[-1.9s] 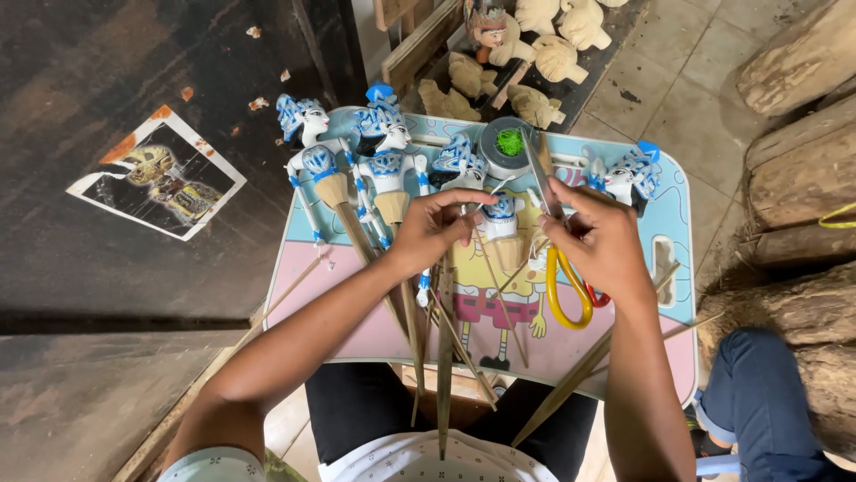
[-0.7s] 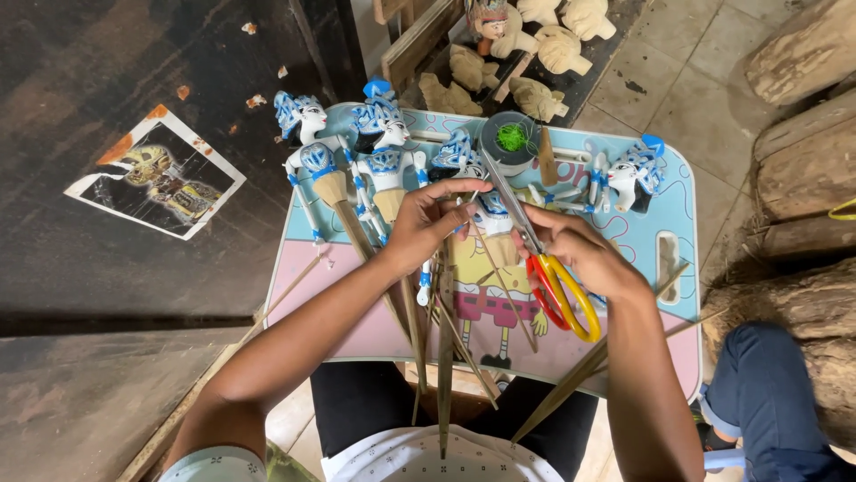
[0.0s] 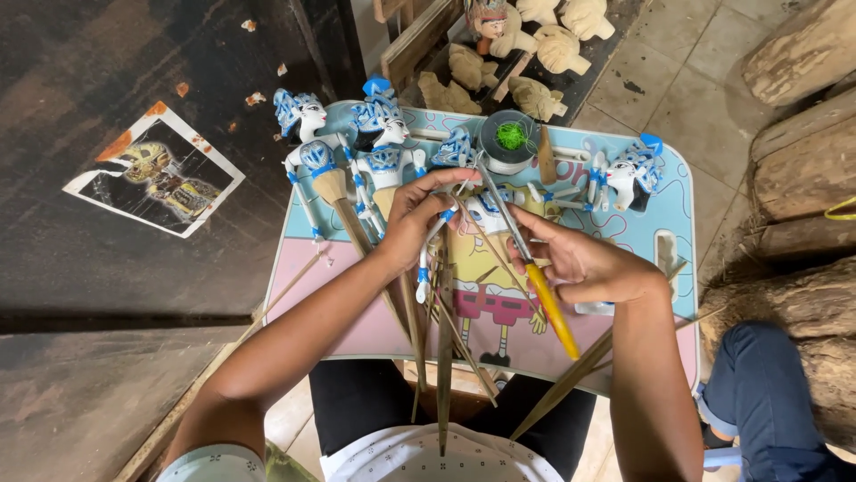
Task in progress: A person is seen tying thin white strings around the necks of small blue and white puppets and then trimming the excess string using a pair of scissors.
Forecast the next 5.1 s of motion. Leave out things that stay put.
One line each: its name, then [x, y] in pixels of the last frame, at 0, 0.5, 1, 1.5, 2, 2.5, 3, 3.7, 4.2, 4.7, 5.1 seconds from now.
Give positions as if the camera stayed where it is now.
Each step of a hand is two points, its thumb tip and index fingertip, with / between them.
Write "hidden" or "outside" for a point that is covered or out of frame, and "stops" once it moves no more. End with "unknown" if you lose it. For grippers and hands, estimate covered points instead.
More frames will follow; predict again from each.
scissors with red and yellow handles: [530, 262] [559, 248] [546, 253] [539, 248] [534, 247] [526, 246] [521, 239] [547, 237] [562, 233] [579, 232] [569, 237]
blue and white puppet arm with thin rod: [427, 246] [425, 245] [425, 246] [425, 244] [425, 244] [426, 244] [428, 256] [428, 267] stops
left hand: [454, 198]/[474, 169] [452, 195]/[471, 161] [457, 202]/[476, 168] [460, 203]/[482, 182] [462, 199]/[462, 208] [461, 199]/[465, 204] [470, 204]/[478, 205] [466, 195]/[491, 175] [474, 206]/[488, 186] [474, 220]/[483, 192] [472, 216]/[484, 189]
right hand: [566, 305]/[506, 217] [549, 288]/[523, 215] [519, 275]/[501, 215] [510, 266]/[489, 213] [506, 258]/[489, 209] [504, 261]/[487, 208] [491, 253]/[482, 197] [532, 256]/[517, 174] [555, 260]/[550, 176] [576, 244]/[584, 169] [555, 247]/[576, 179]

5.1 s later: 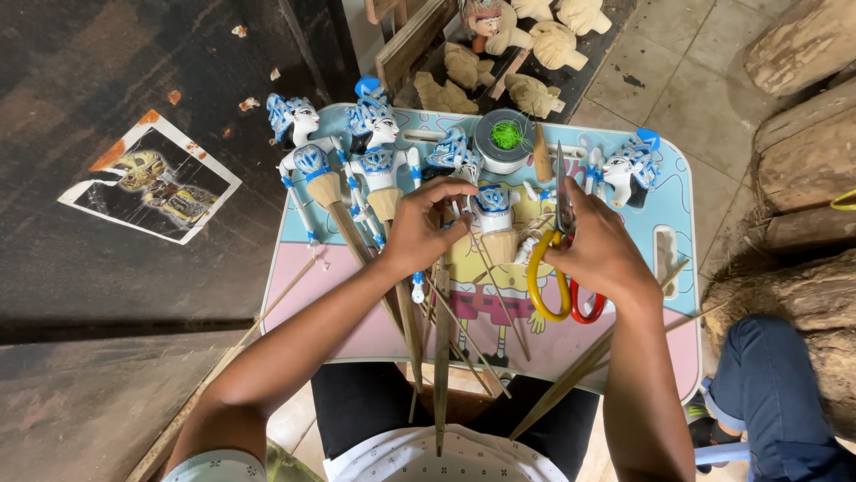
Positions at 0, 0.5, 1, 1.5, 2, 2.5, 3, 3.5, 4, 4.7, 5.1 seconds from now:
scissors with red and yellow handles: [564, 236] [542, 237] [555, 227] [555, 222] [551, 230] [549, 229] [542, 222] [535, 203] [515, 218] [568, 198] [615, 174]
blue and white puppet arm with thin rod: [419, 276] [419, 276] [421, 285] [416, 294] stops
small bundle of white string: [527, 250] [527, 250] [527, 250] [527, 250] [527, 250] [527, 250] [508, 236] [471, 204] [480, 217] [420, 171] [431, 174]
left hand: [466, 216]/[478, 189] [468, 217]/[474, 186] [464, 205]/[473, 188] [467, 210]/[478, 199] [491, 229]/[490, 223] [485, 226]/[490, 224] [502, 264]/[504, 216] [472, 209]/[477, 185] [477, 220]/[479, 195] [418, 173]/[423, 156] [423, 176]/[432, 163]
right hand: [551, 246]/[571, 177] [534, 253]/[547, 181] [545, 237]/[567, 169] [550, 224]/[557, 169] [545, 245]/[553, 169] [541, 243]/[550, 163] [524, 242]/[551, 153] [511, 225]/[527, 172] [492, 238]/[509, 179] [542, 207]/[556, 161] [583, 181]/[623, 137]

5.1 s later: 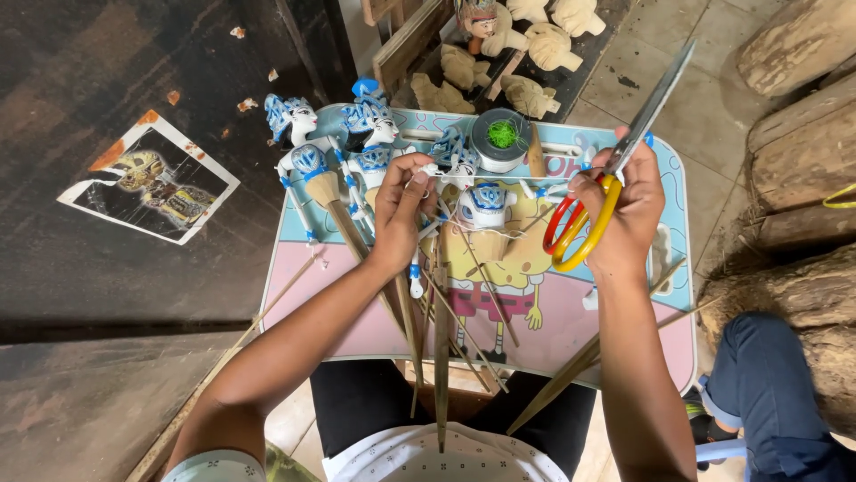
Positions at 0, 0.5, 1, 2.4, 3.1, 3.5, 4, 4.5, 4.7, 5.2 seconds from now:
scissors with red and yellow handles: [609, 171] [628, 170] [643, 172] [597, 181] [562, 218] [526, 247] [516, 246] [506, 241] stops
small bundle of white string: [428, 171] [413, 174] [411, 175] [418, 176] [411, 171] [410, 168] [411, 164] [427, 174] stops
left hand: [420, 175]/[429, 161] [426, 174]/[432, 163] [424, 174]/[429, 167] [432, 180]/[441, 161] [423, 180]/[436, 157] [420, 179]/[436, 154] [422, 172]/[438, 180] [441, 184]/[446, 206] [443, 184]/[447, 206] [436, 182]/[448, 199]
right hand: [577, 178]/[615, 135] [595, 172]/[644, 133] [614, 167]/[669, 133] [588, 173]/[582, 154] [585, 206]/[534, 203] [545, 243]/[507, 243] [501, 253]/[487, 254] [486, 239]/[475, 248] [489, 239]/[478, 249] [492, 229]/[479, 251]

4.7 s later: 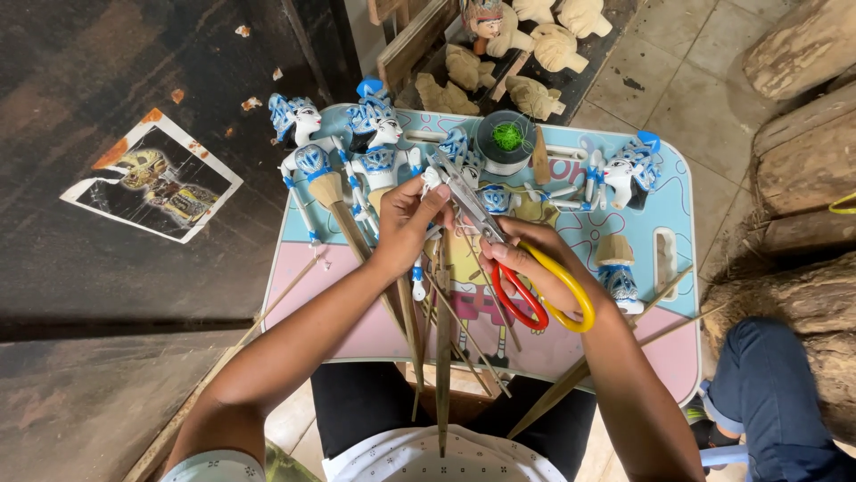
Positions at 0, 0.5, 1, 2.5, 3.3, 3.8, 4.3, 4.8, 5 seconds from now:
scissors with red and yellow handles: [508, 246] [504, 246] [511, 243] [503, 248] [506, 247] [505, 247] [500, 251] [518, 233] [541, 218]
small bundle of white string: [432, 178] [427, 176] [433, 186] [426, 172] [438, 182] [436, 181] [437, 187] [445, 202] [431, 187]
left hand: [447, 188]/[450, 210] [440, 186]/[451, 203] [447, 192]/[459, 208] [440, 180]/[443, 176] [438, 184]/[450, 178] [434, 186]/[446, 179] [434, 190]/[446, 184] [443, 200]/[457, 193] [440, 191]/[449, 188]
right hand: [492, 245]/[482, 254] [496, 234]/[483, 256] [518, 237]/[482, 253] [495, 229]/[480, 251] [502, 225]/[478, 250] [522, 231]/[470, 236] [501, 225]/[478, 256] [521, 217]/[502, 243] [514, 225]/[510, 220]

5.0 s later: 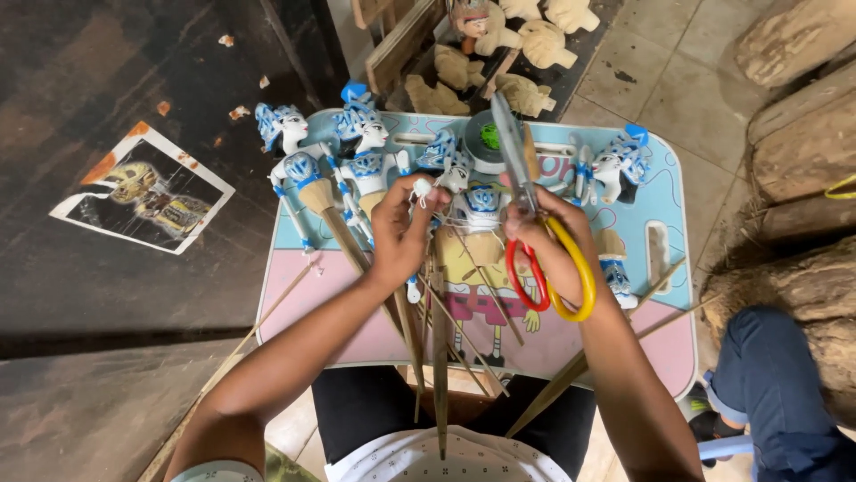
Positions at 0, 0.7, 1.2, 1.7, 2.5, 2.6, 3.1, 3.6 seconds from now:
scissors with red and yellow handles: [531, 217] [559, 223] [548, 232] [545, 233] [550, 234] [550, 234] [542, 244] [542, 244]
small bundle of white string: [423, 189] [426, 188] [425, 195] [435, 201] [434, 200] [434, 200] [448, 210] [432, 202]
left hand: [432, 192]/[441, 189] [443, 193]/[447, 192] [443, 193]/[444, 187] [449, 204]/[447, 192] [448, 202]/[447, 190] [448, 202]/[447, 190] [463, 214]/[463, 201] [457, 200]/[463, 193]
right hand: [505, 224]/[502, 219] [554, 235]/[568, 167] [539, 244]/[553, 192] [533, 248]/[550, 198] [531, 242]/[558, 192] [530, 243]/[557, 192] [494, 221]/[491, 194] [539, 190]/[538, 196]

